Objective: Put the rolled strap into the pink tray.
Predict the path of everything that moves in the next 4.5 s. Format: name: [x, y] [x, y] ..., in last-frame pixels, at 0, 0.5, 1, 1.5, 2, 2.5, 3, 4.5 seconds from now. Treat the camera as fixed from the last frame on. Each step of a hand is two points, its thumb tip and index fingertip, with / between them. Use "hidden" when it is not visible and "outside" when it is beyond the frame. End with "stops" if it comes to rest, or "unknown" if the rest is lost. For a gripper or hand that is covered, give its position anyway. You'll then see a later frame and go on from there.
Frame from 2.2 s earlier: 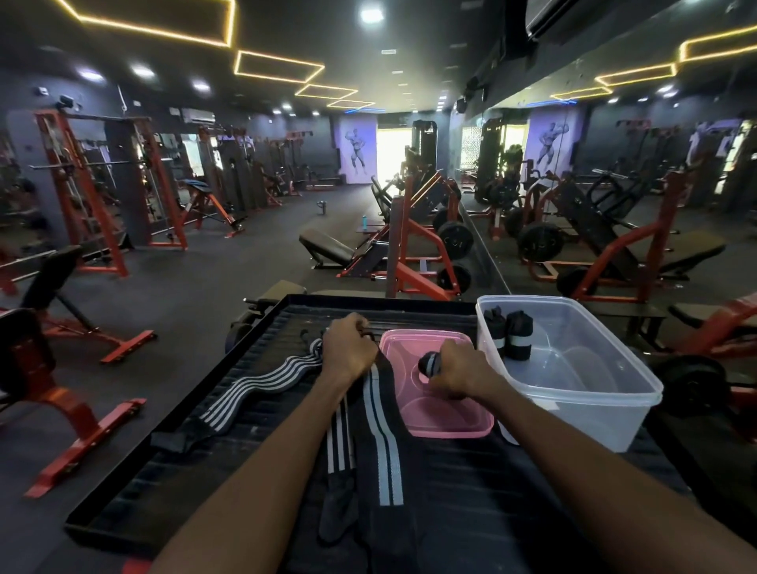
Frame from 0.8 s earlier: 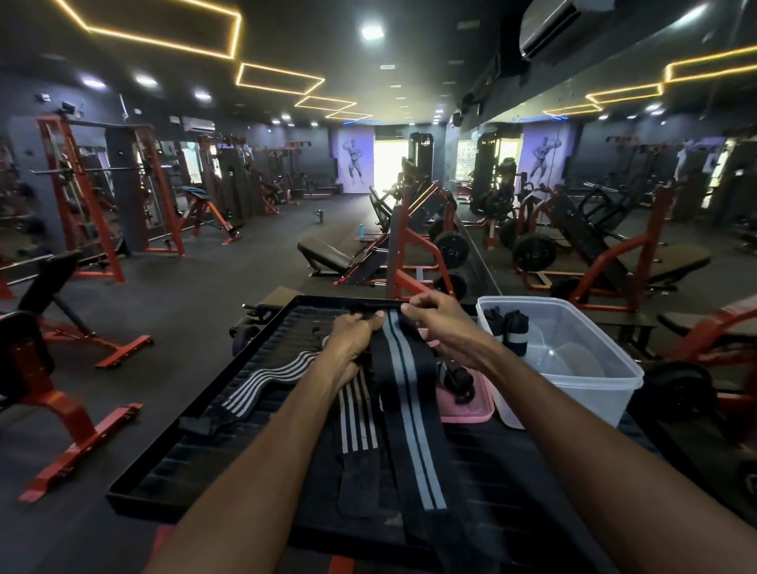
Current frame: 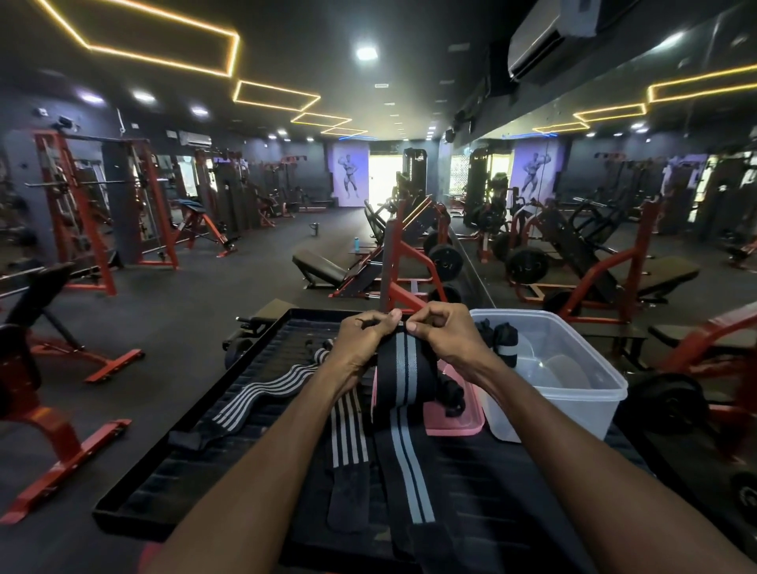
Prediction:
black strap with two grey stripes: [403, 414] [404, 417] [408, 424] [411, 423] [420, 417] [414, 412] [424, 406] [426, 400]
left hand: [403, 318]/[401, 325] [399, 323]/[398, 320] [400, 335]/[400, 328] [405, 338]/[407, 331] [403, 337]/[409, 325] [401, 323]/[405, 319] [399, 320]/[406, 317] [414, 334]/[418, 321]
right hand: [407, 327]/[410, 328] [408, 323]/[405, 320] [408, 328]/[404, 327] [415, 333]/[412, 333] [419, 321]/[416, 322] [417, 314]/[412, 318] [435, 304]/[417, 309] [431, 328]/[425, 323]

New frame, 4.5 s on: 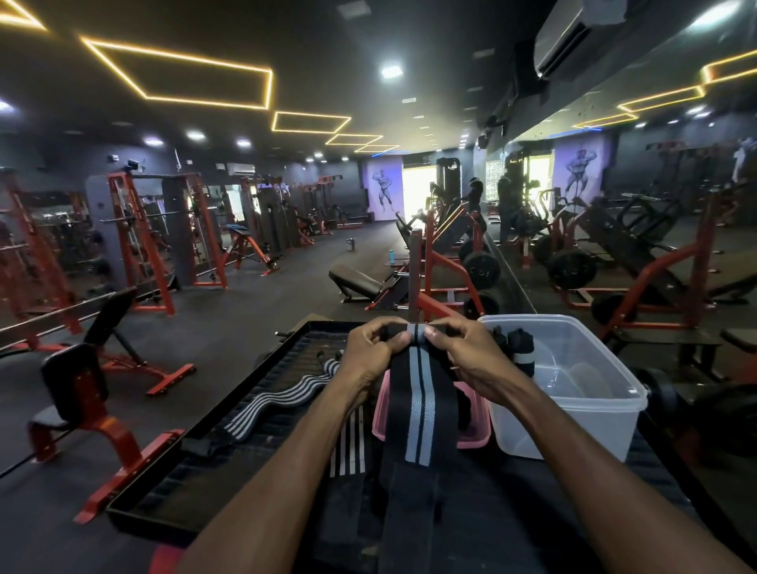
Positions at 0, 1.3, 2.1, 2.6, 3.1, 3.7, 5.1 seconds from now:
black strap with two grey stripes: [421, 408] [422, 396] [433, 382] [425, 362] [417, 347] [418, 347] [477, 310]
left hand: [409, 340]/[412, 326] [412, 346]/[413, 337] [417, 335]/[417, 345] [415, 348]/[416, 346] [411, 355]/[411, 334] [422, 351]/[422, 329] [479, 327]/[454, 297]
right hand: [425, 333]/[420, 328] [431, 340]/[425, 332] [432, 356]/[429, 333] [429, 351]/[427, 333] [426, 341]/[427, 335] [428, 339]/[427, 336] [463, 339]/[461, 316]

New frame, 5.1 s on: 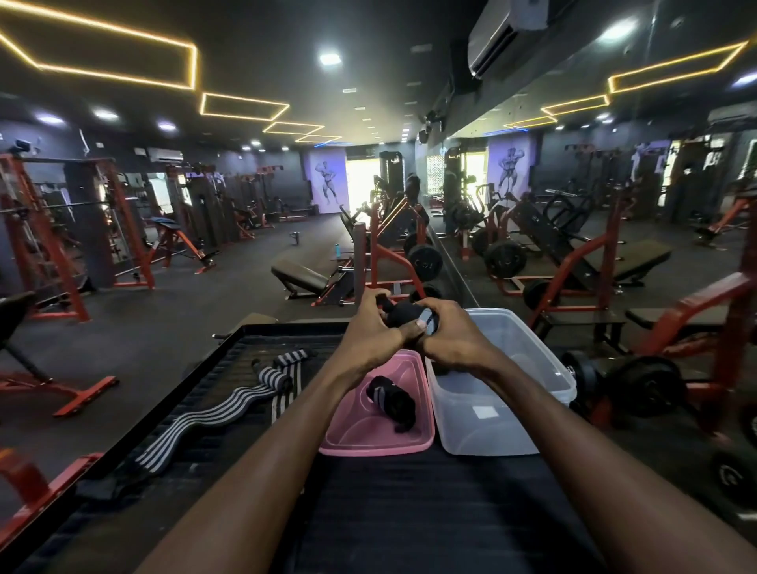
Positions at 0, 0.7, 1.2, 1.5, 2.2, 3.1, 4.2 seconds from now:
rolled black strap with grey stripes: [392, 400] [392, 400] [392, 400] [397, 401] [405, 306] [450, 359] [441, 356]
black strap with two grey stripes: [413, 320] [447, 329] [433, 351] [432, 352] [458, 361] stops
left hand: [420, 328]/[394, 297] [400, 328]/[399, 320] [385, 385]/[392, 361] [391, 423]/[407, 389] [415, 316]/[402, 291] [449, 350]/[443, 349] [431, 333]/[430, 332]
right hand: [405, 340]/[401, 316] [433, 351]/[440, 333] [432, 371]/[443, 347] [434, 367]/[439, 348] [396, 288]/[404, 292] [465, 358]/[467, 354] [465, 363]/[485, 320]

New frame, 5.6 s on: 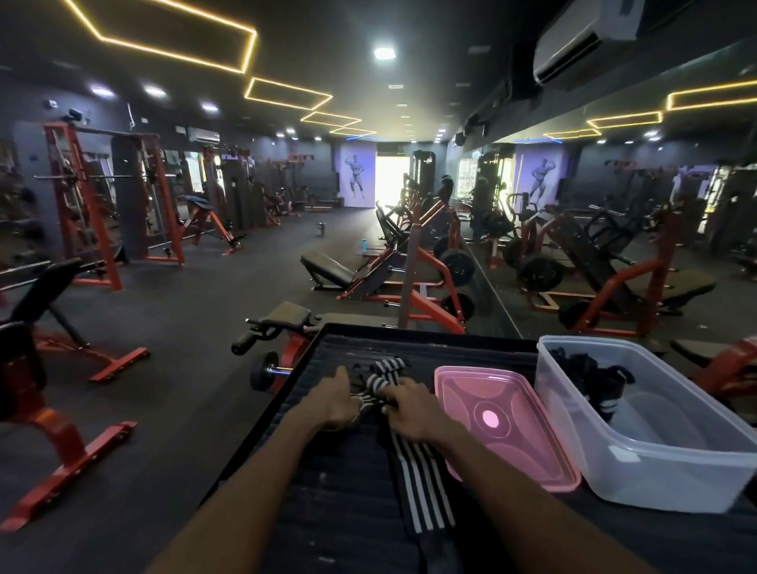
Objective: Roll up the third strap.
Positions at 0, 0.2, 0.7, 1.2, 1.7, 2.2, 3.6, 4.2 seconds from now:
black strap with four white stripes: [364, 400] [356, 399] [362, 480] [371, 469] [367, 460] [362, 448] [372, 455] [380, 448]
left hand: [361, 400]/[340, 381] [355, 404]/[336, 389] [348, 433]/[342, 438] [379, 361]/[368, 320] [379, 310]/[379, 329] [373, 318]/[372, 318] [377, 321]/[378, 313] [380, 330]/[381, 308]
right hand: [389, 412]/[378, 397] [382, 410]/[382, 397] [381, 385]/[378, 388] [395, 335]/[378, 352] [391, 320]/[389, 331] [382, 322]/[381, 317] [389, 329]/[388, 316] [395, 330]/[393, 318]

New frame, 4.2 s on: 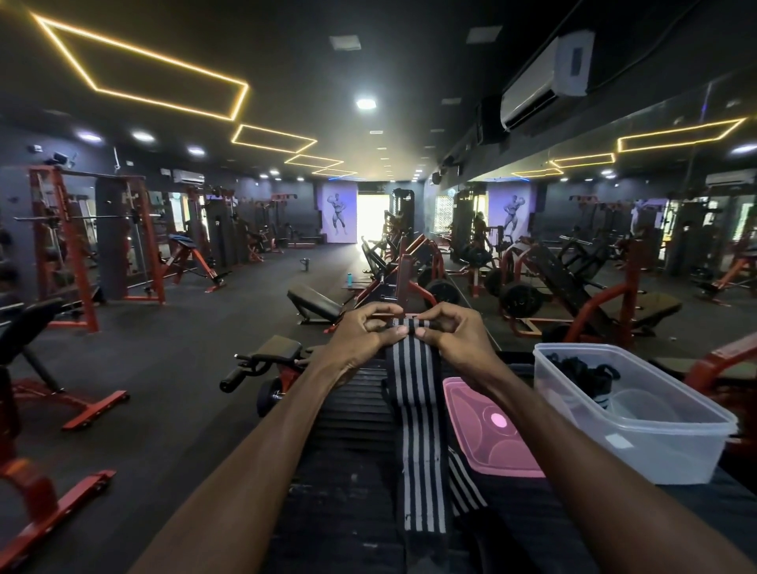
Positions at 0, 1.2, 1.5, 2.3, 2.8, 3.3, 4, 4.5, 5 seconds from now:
black strap with four white stripes: [420, 426] [391, 418] [407, 412] [409, 403] [409, 397] [409, 385] [402, 373] [399, 375] [398, 368]
left hand: [405, 333]/[404, 315] [398, 333]/[399, 324] [399, 335]/[401, 327] [399, 327]/[399, 329] [398, 338]/[397, 323] [394, 326]/[393, 319] [394, 332]/[388, 319] [400, 345]/[397, 324] [396, 346]/[395, 324]
right hand: [418, 333]/[416, 322] [413, 335]/[405, 331] [413, 343]/[409, 326] [417, 331]/[409, 321] [416, 341]/[409, 321] [417, 341]/[407, 325] [413, 336]/[405, 322] [410, 339]/[405, 327] [408, 332]/[403, 332]

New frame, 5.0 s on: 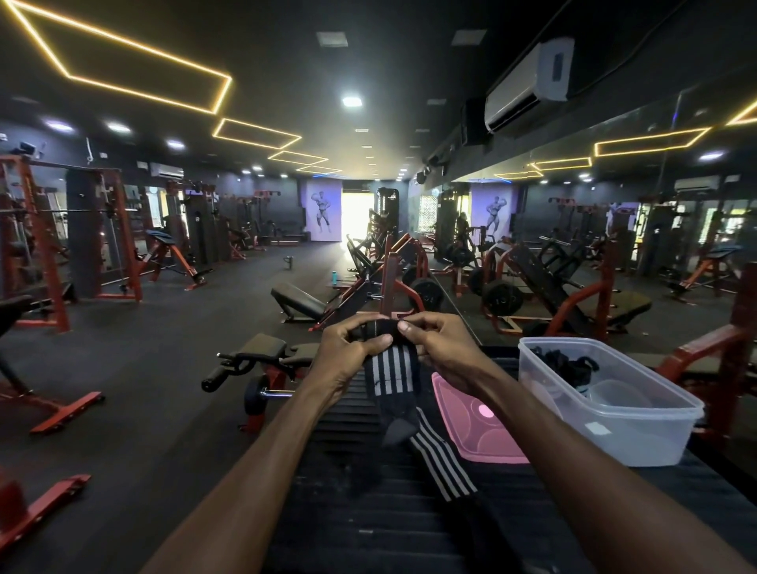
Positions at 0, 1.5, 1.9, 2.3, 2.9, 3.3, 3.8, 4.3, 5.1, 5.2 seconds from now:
black strap with four white stripes: [390, 361] [403, 344] [411, 340] [436, 347] [486, 359] [512, 349] [553, 353] [576, 355] [494, 373] [486, 394]
left hand: [389, 340]/[388, 319] [402, 343]/[397, 331] [412, 336]/[403, 334] [436, 342]/[429, 339] [461, 367]/[487, 351] [511, 333]/[514, 348] [555, 337]/[554, 337] [567, 351]/[575, 342] [455, 364]/[462, 383] [439, 382]/[445, 396]
right hand: [400, 326]/[396, 326] [410, 348]/[413, 321] [422, 363]/[423, 357] [465, 357]/[459, 353] [507, 347]/[507, 348] [537, 335]/[535, 335] [559, 337]/[554, 345] [586, 354]/[576, 346] [492, 373]/[498, 384] [478, 388]/[494, 404]

